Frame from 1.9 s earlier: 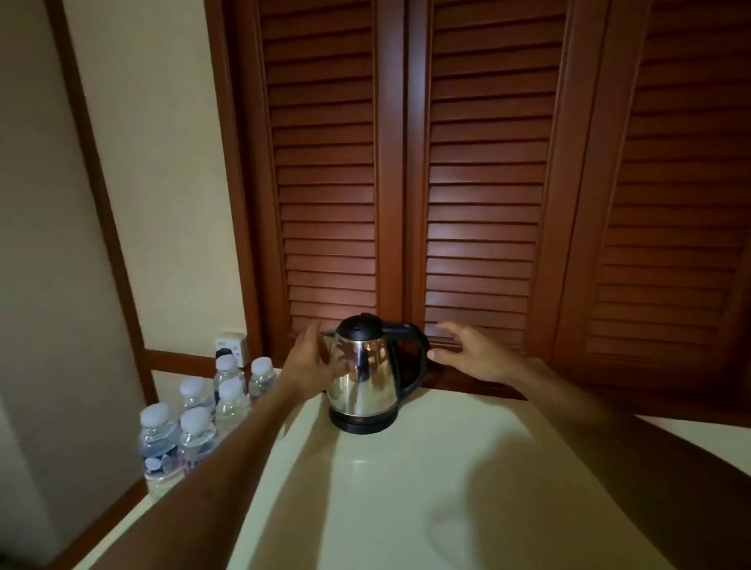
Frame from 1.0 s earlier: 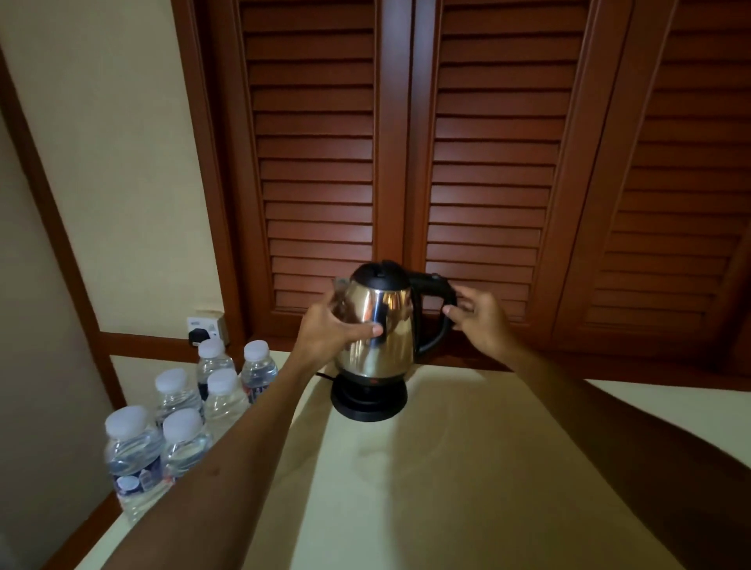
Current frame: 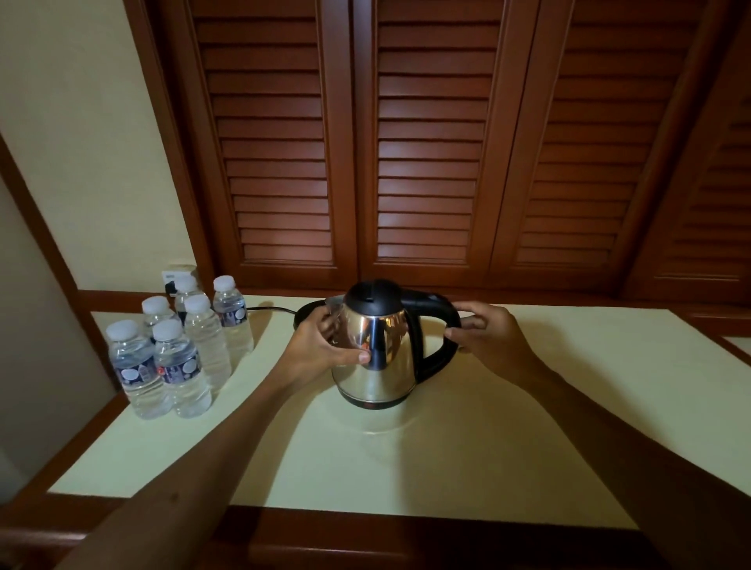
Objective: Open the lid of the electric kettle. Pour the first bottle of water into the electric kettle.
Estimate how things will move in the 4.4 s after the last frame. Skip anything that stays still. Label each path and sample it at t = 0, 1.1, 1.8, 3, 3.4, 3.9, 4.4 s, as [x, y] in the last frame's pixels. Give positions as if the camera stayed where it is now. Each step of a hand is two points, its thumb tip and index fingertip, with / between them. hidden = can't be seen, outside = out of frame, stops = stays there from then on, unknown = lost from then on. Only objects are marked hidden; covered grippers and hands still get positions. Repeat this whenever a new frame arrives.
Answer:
steel electric kettle with black lid and handle: [377, 344] [368, 332] stops
clear water bottle with blue label: [182, 369] [182, 369] [182, 369] [182, 369] [194, 368] [273, 370] [287, 370]
white bottle cap: [167, 329] [167, 329] [167, 329] [167, 329] [176, 328] [257, 331] [277, 329]
left hand: [369, 362]/[345, 308] [363, 345]/[337, 295] [358, 344]/[338, 295] [158, 418]/[158, 401] [173, 404]/[168, 371] [278, 388]/[262, 356] [282, 394]/[281, 354]
right hand: [447, 334]/[447, 308] [358, 272]/[386, 286] [432, 264]/[413, 277] [210, 364]/[210, 338] [153, 338]/[166, 325] [236, 335]/[264, 341] [254, 338]/[278, 343]

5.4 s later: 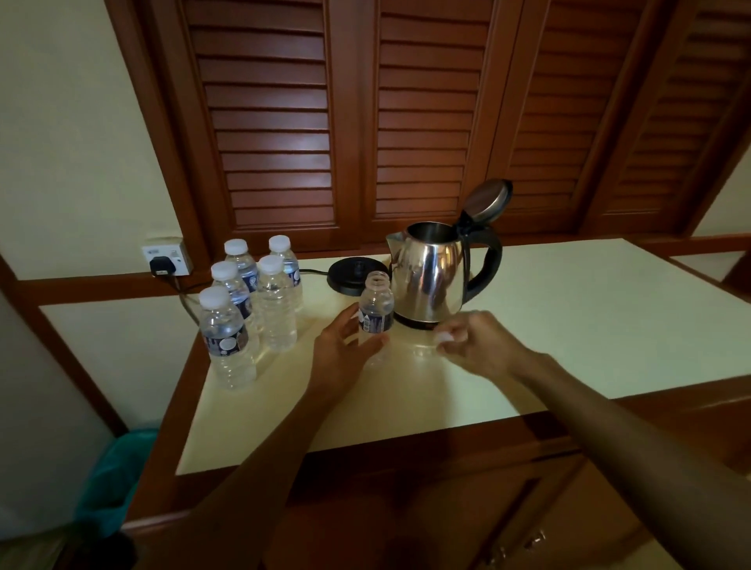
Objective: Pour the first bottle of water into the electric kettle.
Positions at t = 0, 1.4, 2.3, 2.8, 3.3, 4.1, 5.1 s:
clear water bottle with blue label: [375, 320] [381, 240] [376, 237] [379, 234] [380, 233] [379, 228] [388, 223]
white bottle cap: [444, 337] [440, 358] stops
left hand: [385, 337]/[367, 300] [388, 262]/[381, 241] [383, 258]/[381, 226] [384, 256]/[383, 219] [386, 250]/[384, 216] [393, 250]/[383, 214] [396, 235]/[396, 199]
right hand: [439, 348]/[431, 336] [488, 350]/[474, 326] stops

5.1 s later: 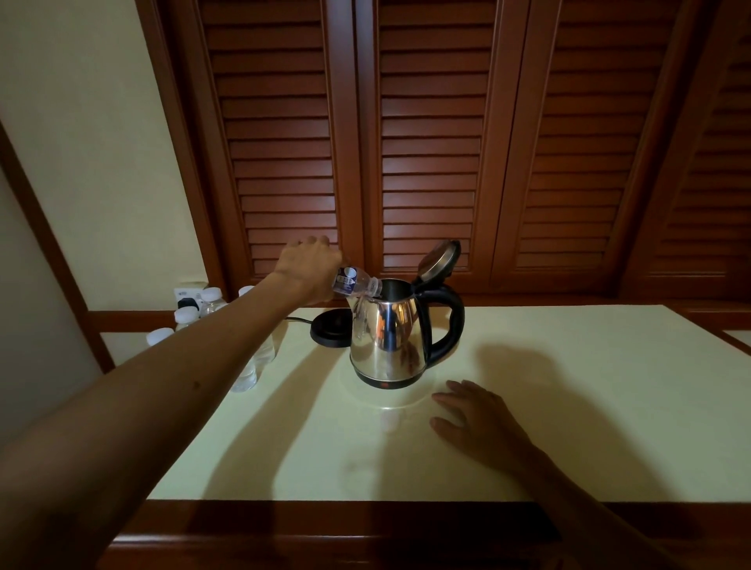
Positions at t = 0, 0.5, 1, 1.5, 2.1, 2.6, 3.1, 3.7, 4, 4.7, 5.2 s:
clear water bottle with blue label: [340, 279] [351, 277] [353, 277] [318, 315] [314, 368] [315, 367] [313, 366] [315, 367] [316, 369] [318, 370] [326, 367]
white bottle cap: [390, 422] [390, 422] [390, 422] [390, 422] [368, 357] [319, 329] [317, 328] [315, 330] [315, 332] [315, 333] [333, 330]
left hand: [340, 291]/[348, 257] [337, 277]/[347, 254] [342, 265]/[363, 248] [326, 341]/[324, 302] [330, 388]/[325, 350] [329, 391]/[327, 354] [328, 389]/[327, 357] [327, 392]/[329, 358] [327, 393]/[330, 368] [329, 397]/[333, 369] [346, 401]/[341, 368]
right hand: [434, 417]/[434, 389] [434, 418]/[435, 390] [434, 418]/[434, 391] [421, 409]/[423, 395] [357, 364]/[360, 367] [316, 331]/[303, 318] [304, 330]/[319, 332] [309, 335]/[314, 332] [303, 335]/[328, 333] [296, 335]/[324, 347] [319, 366]/[334, 331]

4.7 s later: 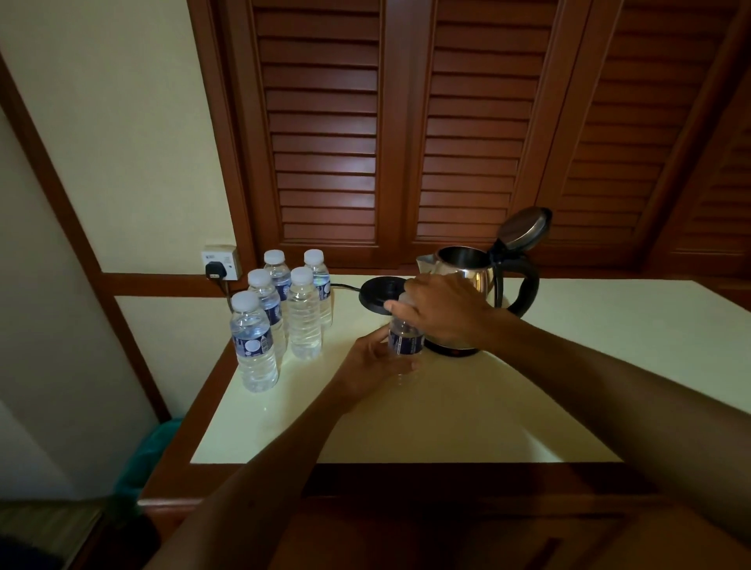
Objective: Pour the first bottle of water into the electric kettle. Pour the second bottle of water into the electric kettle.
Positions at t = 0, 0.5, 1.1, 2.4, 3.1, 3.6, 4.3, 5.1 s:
clear water bottle with blue label: [406, 337] [413, 334] [633, 338] [709, 259] stops
white bottle cap: [407, 300] [417, 297] [643, 306] [722, 233] [724, 234] stops
left hand: [417, 364]/[414, 336] [430, 368]/[418, 335] [582, 378]/[555, 333] [666, 302]/[619, 281] [665, 302]/[618, 284] [669, 300]/[622, 292] [594, 363]/[581, 350] [285, 372]/[232, 367]
right hand: [388, 301]/[414, 314] [409, 333]/[416, 298] [616, 343]/[624, 310] [697, 276]/[704, 268] [695, 285]/[702, 273] [710, 287]/[719, 275] [609, 347]/[607, 338] [430, 395]/[433, 365]

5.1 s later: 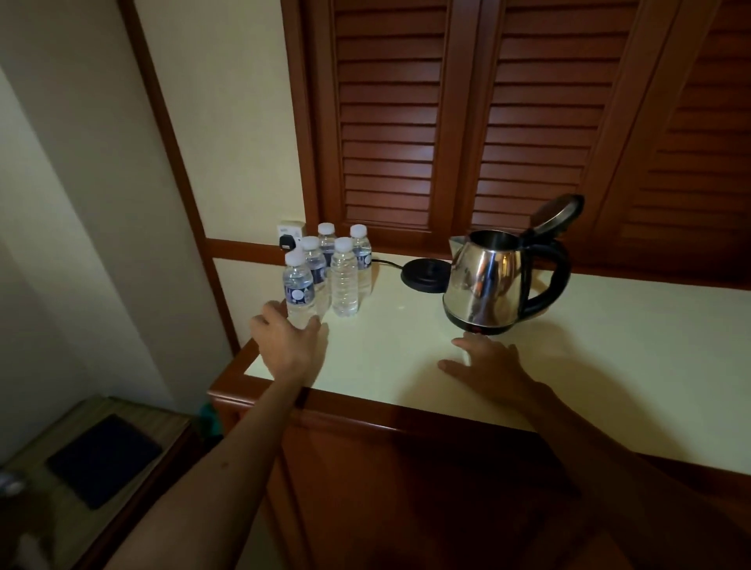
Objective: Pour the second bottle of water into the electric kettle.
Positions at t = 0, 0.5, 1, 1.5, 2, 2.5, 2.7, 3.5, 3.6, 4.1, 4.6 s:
clear water bottle with blue label: [300, 293] [321, 306] [418, 313] [423, 316] stops
white bottle cap: [295, 257] [317, 270] [420, 275] [428, 278] [425, 275] [427, 278] [427, 278] [429, 277] [430, 276] [464, 305] [470, 363]
left hand: [320, 320]/[281, 309] [338, 326]/[312, 317] [424, 349]/[415, 321] [430, 347]/[422, 318] [428, 344]/[424, 320] [428, 347]/[425, 322] [428, 348]/[425, 321] [428, 346]/[422, 322] [428, 346]/[422, 321] [428, 348]/[422, 320] [430, 347]/[414, 312]
right hand: [441, 359]/[453, 338] [441, 359]/[452, 338] [464, 347]/[475, 328] [432, 259]/[438, 267] [410, 271]/[441, 281] [428, 278]/[435, 284] [431, 279]/[425, 281] [410, 282]/[408, 260] [410, 280]/[416, 276] [453, 308]/[451, 296] [486, 357]/[495, 342]

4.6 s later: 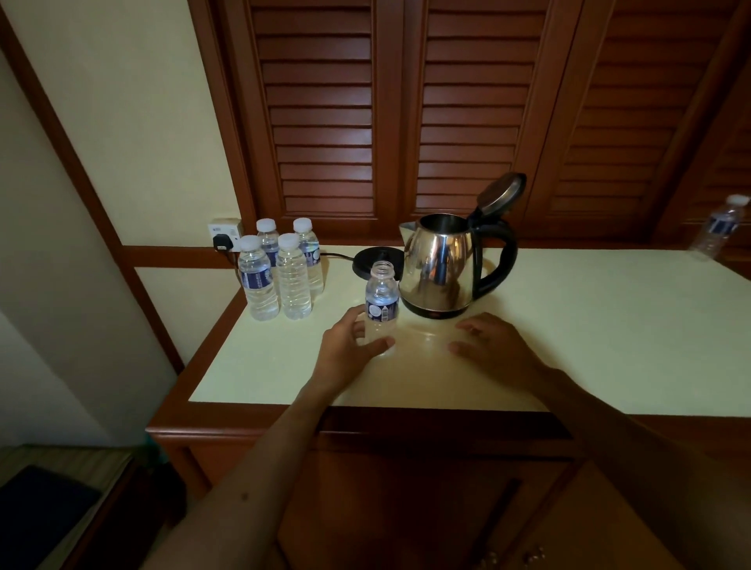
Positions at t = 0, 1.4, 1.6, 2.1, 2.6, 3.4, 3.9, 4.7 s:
clear water bottle with blue label: [381, 309] [396, 241] [394, 234] [394, 227] [395, 223] [395, 218] [395, 215] [401, 207]
left hand: [393, 341]/[373, 305] [403, 264]/[375, 250] [401, 258]/[376, 230] [399, 251]/[380, 215] [400, 250]/[389, 209] [404, 245]/[392, 204] [399, 243]/[391, 200] [398, 231]/[397, 190]
right hand: [449, 343]/[456, 326] [500, 338]/[497, 317] stops

